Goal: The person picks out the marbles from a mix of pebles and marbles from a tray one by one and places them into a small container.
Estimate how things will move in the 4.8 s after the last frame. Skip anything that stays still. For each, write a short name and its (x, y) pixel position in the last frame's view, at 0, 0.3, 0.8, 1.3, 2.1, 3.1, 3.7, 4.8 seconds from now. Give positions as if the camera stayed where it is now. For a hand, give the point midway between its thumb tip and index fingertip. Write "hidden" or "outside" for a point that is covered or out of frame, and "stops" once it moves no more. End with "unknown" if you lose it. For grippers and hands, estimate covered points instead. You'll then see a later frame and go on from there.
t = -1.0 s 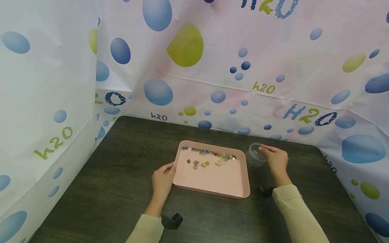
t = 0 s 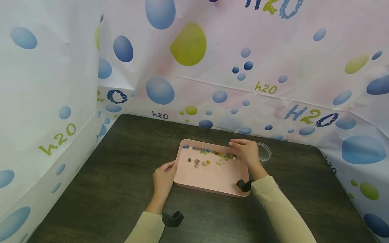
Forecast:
green glass marble: (205, 153) (205, 153) (205, 153) (205, 153) (204, 160) (210, 154) (227, 148) (258, 149)
right hand: (230, 142) (221, 144) (209, 148) (205, 149) (202, 159) (209, 153) (226, 146) (258, 145)

